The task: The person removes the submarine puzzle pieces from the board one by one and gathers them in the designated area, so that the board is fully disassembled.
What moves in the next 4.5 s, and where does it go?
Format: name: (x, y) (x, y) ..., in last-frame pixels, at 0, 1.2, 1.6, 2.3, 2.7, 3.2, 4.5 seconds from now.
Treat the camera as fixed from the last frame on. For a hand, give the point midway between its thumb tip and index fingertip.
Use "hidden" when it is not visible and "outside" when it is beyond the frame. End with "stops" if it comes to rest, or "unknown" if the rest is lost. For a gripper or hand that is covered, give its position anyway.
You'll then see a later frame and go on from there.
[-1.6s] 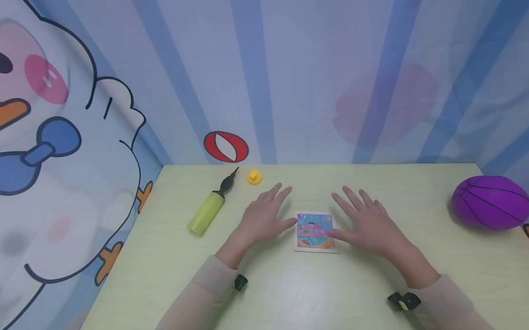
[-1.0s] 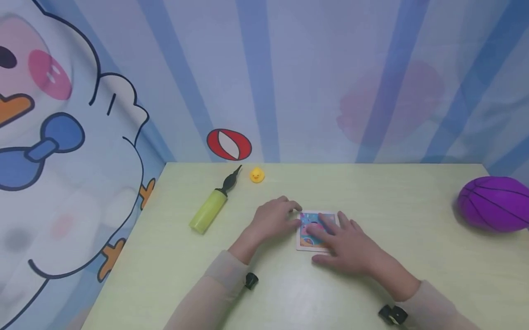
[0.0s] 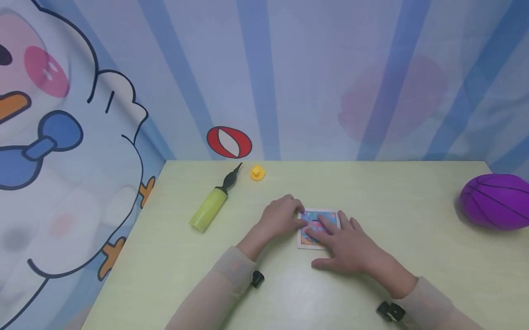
blue corner puzzle piece with pink mark: (308, 215) (309, 214) (306, 215) (273, 210) (259, 212) (254, 212) (253, 213)
left hand: (301, 213) (302, 210) (299, 207) (269, 203) (258, 205) (252, 206) (298, 207)

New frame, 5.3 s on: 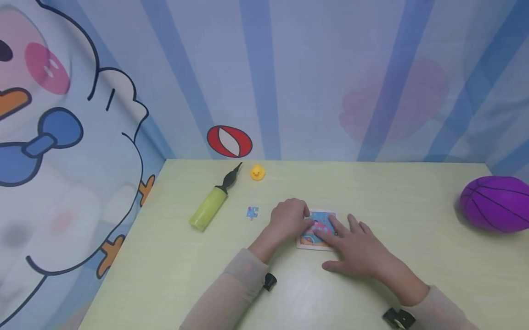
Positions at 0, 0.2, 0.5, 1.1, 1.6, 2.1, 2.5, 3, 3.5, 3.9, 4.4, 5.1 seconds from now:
blue edge puzzle piece with periscope: (317, 216) (318, 217) (318, 216) (317, 215) (317, 216) (298, 209) (281, 208) (272, 210) stops
left hand: (306, 215) (306, 215) (307, 214) (306, 212) (306, 210) (289, 204) (273, 203) (264, 205) (264, 205) (276, 204) (301, 210) (320, 217)
right hand: (314, 240) (314, 240) (314, 240) (314, 240) (314, 240) (314, 240) (314, 240) (314, 240) (314, 240) (315, 240) (319, 250) unknown

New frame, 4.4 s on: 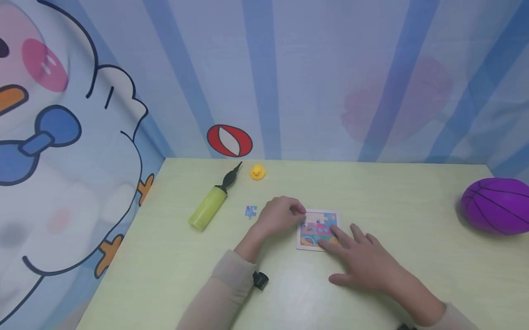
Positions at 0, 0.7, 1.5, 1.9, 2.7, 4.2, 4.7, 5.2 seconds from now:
blue corner puzzle piece: (330, 217) (330, 217) (332, 218) (332, 218) (331, 218) (298, 209) (288, 212) (290, 213)
left hand: (301, 211) (321, 218) (321, 218) (320, 218) (321, 215) (292, 199) (282, 202) (284, 202)

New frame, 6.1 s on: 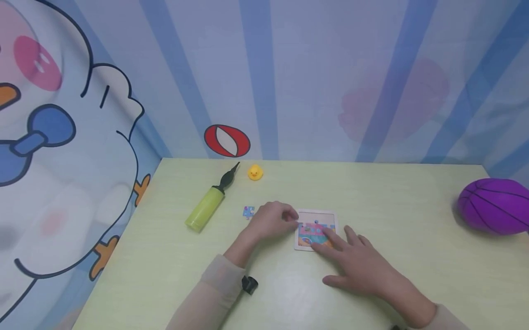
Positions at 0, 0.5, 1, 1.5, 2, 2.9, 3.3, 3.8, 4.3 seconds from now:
pink submarine tail puzzle piece: (304, 228) (304, 228) (305, 229) (304, 228) (304, 227) (253, 225) (247, 226) stops
left hand: (295, 216) (298, 222) (298, 224) (298, 223) (296, 217) (250, 214) (244, 216) (248, 214) (272, 213)

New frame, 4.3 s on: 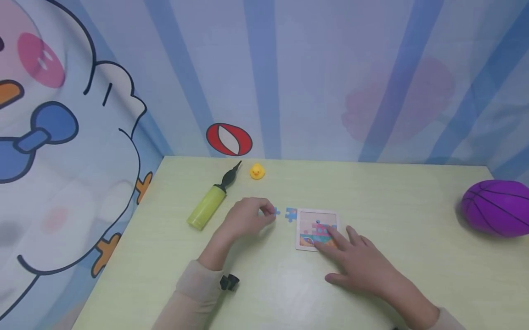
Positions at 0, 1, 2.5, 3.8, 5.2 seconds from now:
pink submarine body puzzle piece: (318, 229) (318, 229) (320, 225) (283, 224) (270, 226)
left hand: (273, 212) (310, 221) (311, 217) (278, 212) (269, 214)

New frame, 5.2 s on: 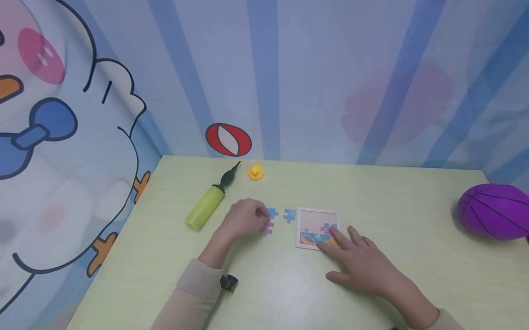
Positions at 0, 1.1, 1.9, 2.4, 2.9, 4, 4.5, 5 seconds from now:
pink and blue submarine nose puzzle piece: (328, 228) (328, 228) (330, 230) (330, 229) (330, 229) (306, 226) (288, 228) (288, 231)
left hand: (267, 215) (309, 219) (321, 223) (320, 223) (318, 219) (298, 217) (281, 220) (280, 222)

